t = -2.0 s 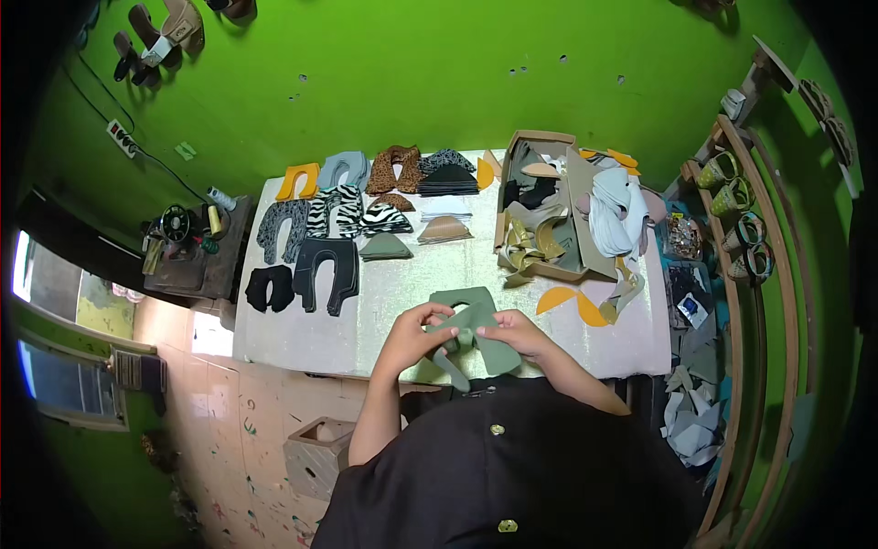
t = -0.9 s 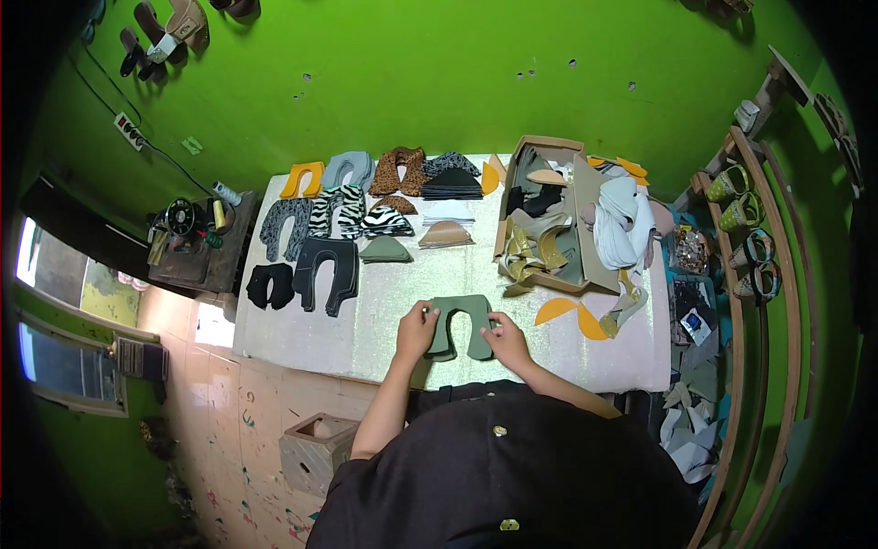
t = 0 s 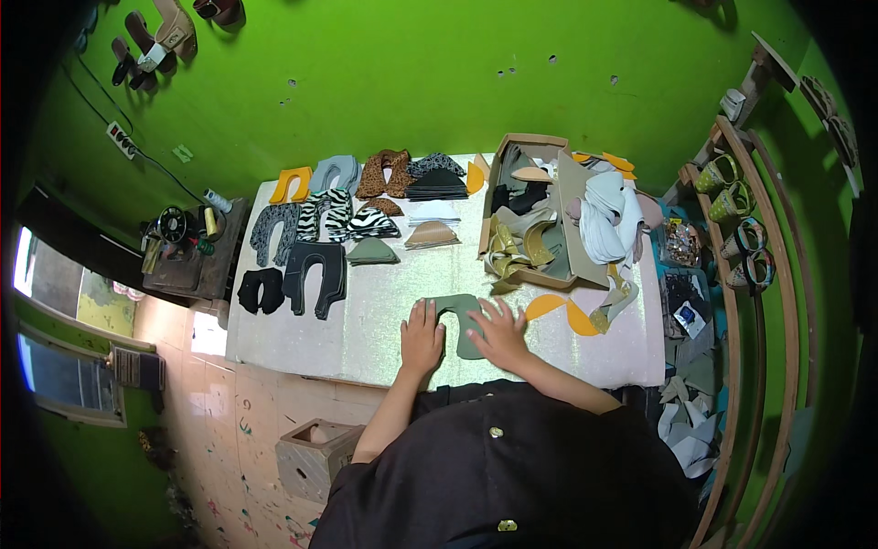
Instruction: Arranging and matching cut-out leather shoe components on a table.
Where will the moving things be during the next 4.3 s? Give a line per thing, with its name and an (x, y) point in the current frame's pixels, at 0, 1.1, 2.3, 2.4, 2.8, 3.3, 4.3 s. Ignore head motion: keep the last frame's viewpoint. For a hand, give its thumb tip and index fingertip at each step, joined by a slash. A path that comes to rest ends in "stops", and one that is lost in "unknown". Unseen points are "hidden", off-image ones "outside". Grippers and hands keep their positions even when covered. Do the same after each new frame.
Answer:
green U-shaped leather piece: (457, 305) (469, 322) stops
green U-shaped leather piece: hidden (547, 235) (533, 236) (525, 239) (524, 279) (550, 248) (527, 271)
left hand: (441, 328)/(431, 304) (442, 315)/(435, 295) (476, 250)/(482, 245) (481, 246)/(484, 239) (499, 296)/(499, 290) (528, 270)/(517, 232) (522, 289)/(515, 275)
right hand: (471, 335)/(472, 314) (551, 242)/(561, 240) (544, 248)/(566, 208) (530, 264)/(532, 224) (532, 286)/(542, 264) (559, 234)/(554, 226) (549, 256)/(541, 252)

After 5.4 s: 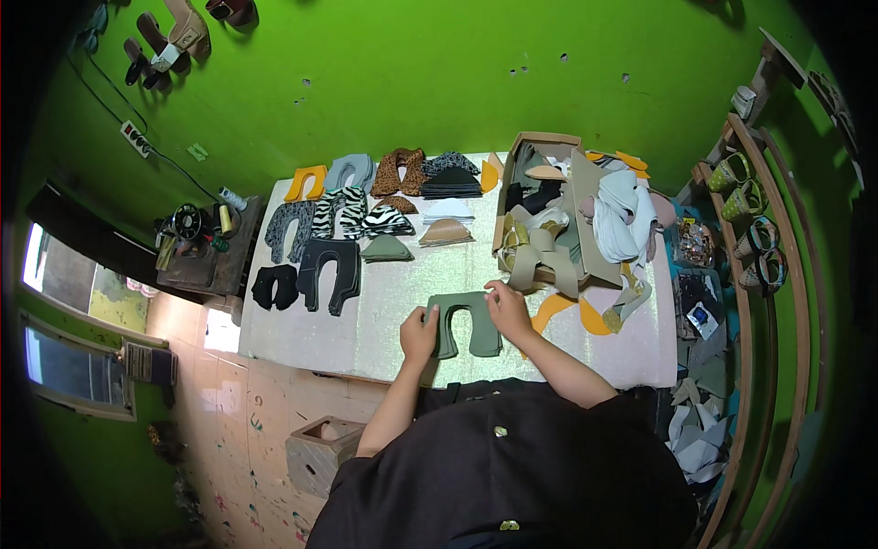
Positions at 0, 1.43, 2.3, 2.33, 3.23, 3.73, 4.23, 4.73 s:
green U-shaped leather piece: (464, 302) (442, 309) (442, 309) (442, 309) (442, 309) (442, 309) hidden hidden
green U-shaped leather piece: hidden (544, 289) (543, 341) (544, 341) (371, 359) (359, 301) (387, 291) (406, 278)
left hand: (436, 309)/(431, 318) (536, 292)/(535, 259) (508, 312)/(512, 299) (506, 312)/(510, 298) (466, 318)/(470, 291) (448, 328)/(449, 318) (440, 322)/(436, 332) (452, 323)/(446, 298)
right hand: (486, 299)/(487, 291) (551, 275)/(552, 264) (538, 373)/(533, 351) (540, 368)/(537, 352) (494, 333)/(498, 294) (490, 313)/(492, 310) (476, 303)/(483, 296) (470, 329)/(472, 308)

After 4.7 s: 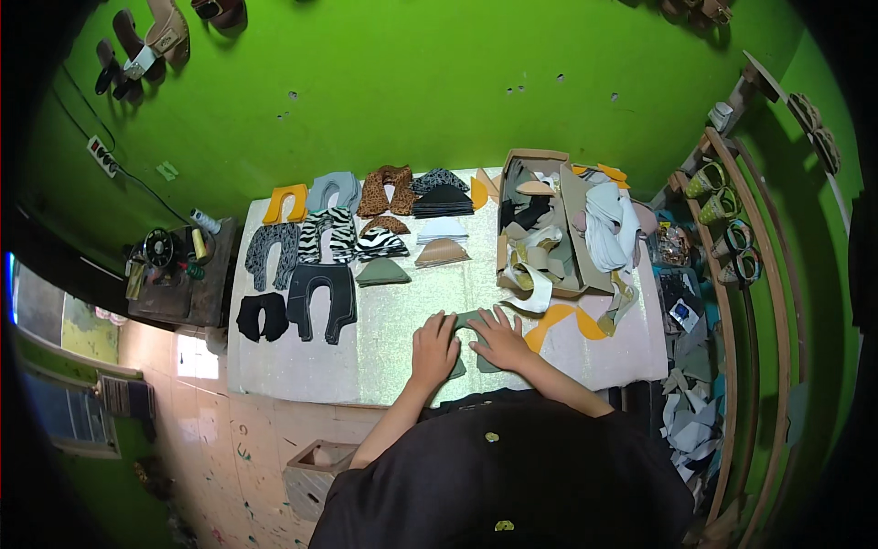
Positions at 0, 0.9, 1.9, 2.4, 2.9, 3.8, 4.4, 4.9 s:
green U-shaped leather piece: (469, 320) (470, 347) (470, 347) (470, 347) (470, 347) (470, 347) hidden hidden
green U-shaped leather piece: hidden (554, 237) (487, 289) (479, 327) (464, 332) (465, 306) (467, 319) (474, 318)
left hand: (456, 342)/(448, 317) (457, 340)/(449, 317) (490, 306)/(496, 296) (473, 338)/(476, 333) (452, 325)/(460, 332) (440, 322)/(444, 320) (449, 333)/(437, 321) (463, 338)/(457, 312)
right hand: (474, 346)/(473, 324) (563, 248)/(559, 236) (492, 338)/(494, 287) (506, 340)/(511, 291) (474, 352)/(469, 324) (494, 315)/(496, 324) (491, 329)/(500, 342) (480, 352)/(484, 326)

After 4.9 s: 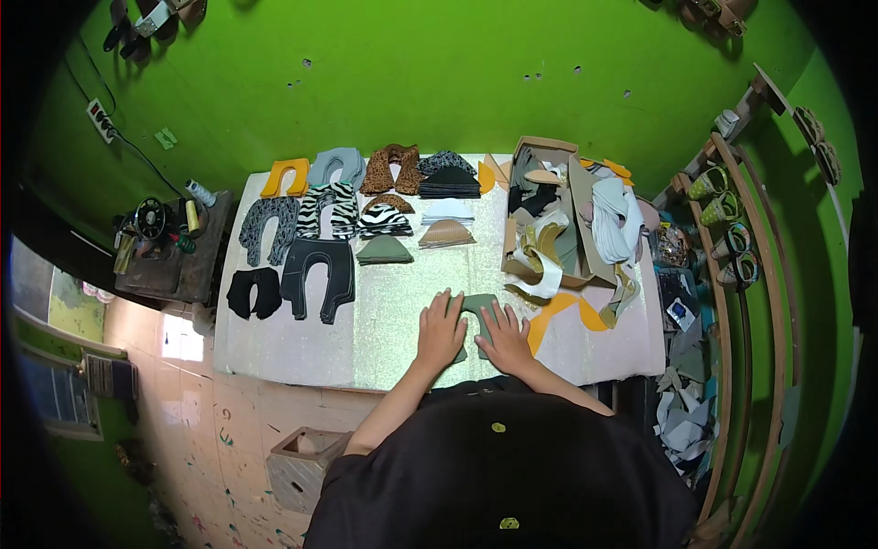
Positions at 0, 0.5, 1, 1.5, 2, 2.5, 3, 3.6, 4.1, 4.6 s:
green U-shaped leather piece: hidden hidden hidden hidden (570, 213) (579, 182) (469, 303) stops
left hand: (464, 322)/(460, 296) (465, 328)/(462, 303) (467, 330)/(463, 302) (468, 331)/(464, 302) (473, 309)/(470, 286) (479, 288)/(479, 270) (469, 314)/(471, 280) (441, 312)/(440, 316) (449, 315)/(437, 330) (446, 321)/(435, 318)
right hand: (480, 338)/(485, 312) (560, 244)/(558, 239) (562, 247)/(559, 244) (564, 245)/(564, 247) (586, 206)/(586, 207) (589, 192)/(584, 185) (489, 309)/(490, 297) (495, 311)/(494, 305) (497, 314)/(493, 308) (493, 321)/(490, 312)

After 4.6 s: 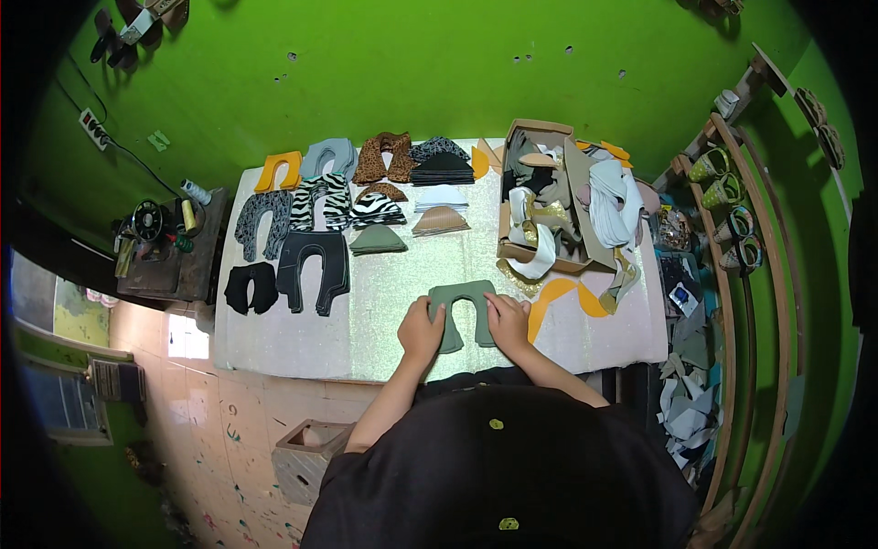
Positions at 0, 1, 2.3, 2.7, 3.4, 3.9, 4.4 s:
green U-shaped leather piece: (462, 291) (447, 335) (447, 335) (447, 335) hidden hidden hidden
green U-shaped leather piece: hidden (566, 226) (466, 298) (466, 290) stops
left hand: (442, 308)/(431, 305) (466, 318)/(456, 290) (437, 298)/(440, 292) (431, 301)/(430, 301) (436, 303)/(422, 299) (436, 307)/(419, 298) (451, 313)/(453, 297)
right hand: (490, 307)/(487, 299) (582, 241)/(580, 228) (493, 314)/(489, 307) (495, 286)/(495, 288) (491, 302)/(495, 295) (491, 306)/(493, 293) (481, 313)/(479, 294)

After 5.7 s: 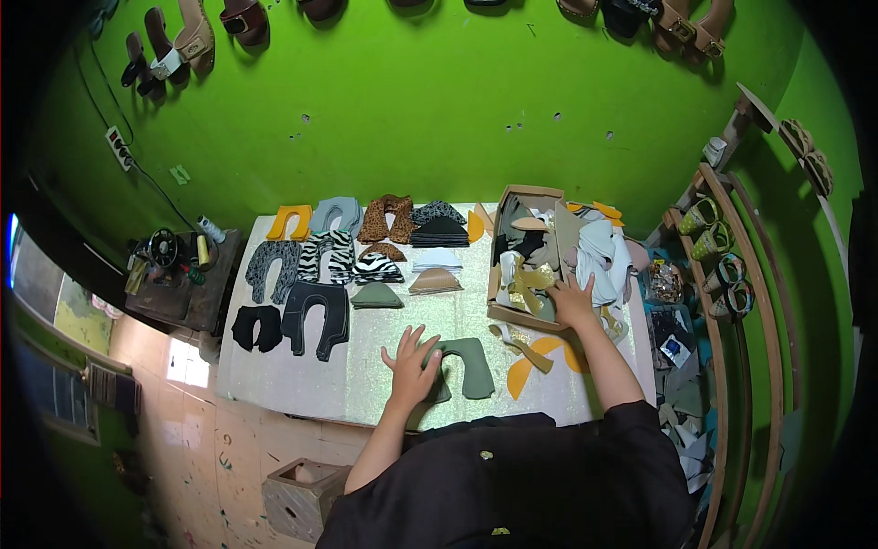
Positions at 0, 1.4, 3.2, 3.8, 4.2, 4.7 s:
green U-shaped leather piece: hidden (488, 353) (452, 350) stops
left hand: (439, 355)/(439, 341) (470, 355)/(471, 346) (435, 362)/(426, 357) (436, 355)/(423, 346) (438, 353)/(421, 334) (445, 370)/(431, 345)
right hand: (558, 314)/(551, 305) (517, 355)/(533, 312) (476, 359)/(477, 359) (473, 364)/(484, 372) (471, 366)/(483, 369) (460, 380)/(462, 352)

